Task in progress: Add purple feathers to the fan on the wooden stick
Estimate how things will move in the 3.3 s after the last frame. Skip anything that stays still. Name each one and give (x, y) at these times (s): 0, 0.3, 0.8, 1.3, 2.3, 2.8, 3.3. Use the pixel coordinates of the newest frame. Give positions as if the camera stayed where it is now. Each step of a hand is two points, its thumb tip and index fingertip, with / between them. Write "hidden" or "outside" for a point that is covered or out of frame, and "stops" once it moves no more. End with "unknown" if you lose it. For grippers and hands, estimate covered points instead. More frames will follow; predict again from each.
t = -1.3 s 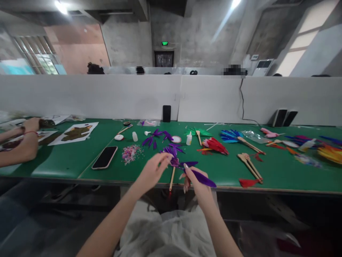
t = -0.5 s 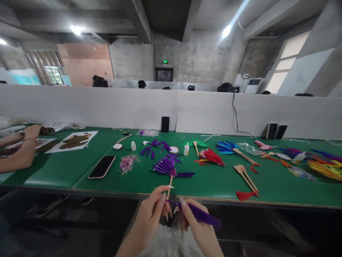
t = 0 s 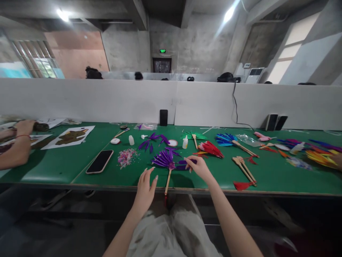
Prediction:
long purple feather: (187, 163) (181, 162) (180, 163) (179, 165) (181, 165) (181, 164) hidden
left hand: (155, 179)/(155, 169) (160, 178)/(159, 166) (174, 173)/(171, 161) (176, 177)/(174, 164) stops
right hand: (183, 159)/(184, 163) (178, 160)/(178, 159) unknown

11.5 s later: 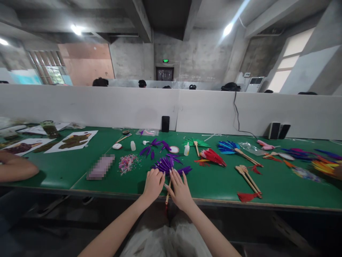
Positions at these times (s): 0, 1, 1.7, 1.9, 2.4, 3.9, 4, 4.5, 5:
left hand: (163, 174)/(162, 180) (167, 188)/(167, 195) (167, 190)/(167, 198) (166, 190)/(167, 198) (163, 189)/(164, 196) (156, 183)/(157, 186) stops

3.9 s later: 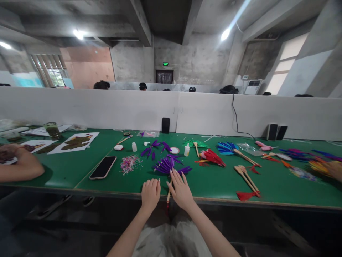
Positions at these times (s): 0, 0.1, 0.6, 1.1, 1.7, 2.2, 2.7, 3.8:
right hand: (168, 184)/(170, 172) (168, 184)/(170, 172) (168, 184)/(170, 171) (168, 185)/(169, 171) (173, 182)/(174, 168) (195, 160)/(197, 157) (176, 159)/(177, 155) (176, 160)/(177, 156)

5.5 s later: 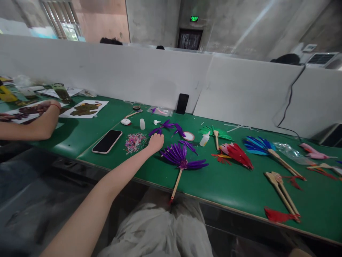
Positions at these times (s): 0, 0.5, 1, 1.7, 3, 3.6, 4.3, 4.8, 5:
purple feather: (179, 130) (179, 130) (179, 130) (179, 130) (179, 130) (179, 130) (182, 128) (187, 124) (195, 129)

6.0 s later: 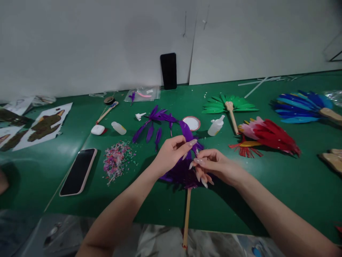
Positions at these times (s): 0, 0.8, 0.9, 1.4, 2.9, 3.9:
purple feather: (188, 134) (188, 134) (189, 134) (192, 135) (200, 137) (189, 134)
left hand: (198, 142)/(185, 152) (201, 143)/(196, 147) (203, 145)/(200, 144) (206, 151)/(201, 152) (208, 156)/(198, 156) (201, 146)/(197, 150)
right hand: (196, 163)/(194, 167) (198, 161)/(195, 164) (199, 160)/(196, 164) (200, 170)/(196, 169) (197, 176)/(193, 175) (198, 162)/(195, 164)

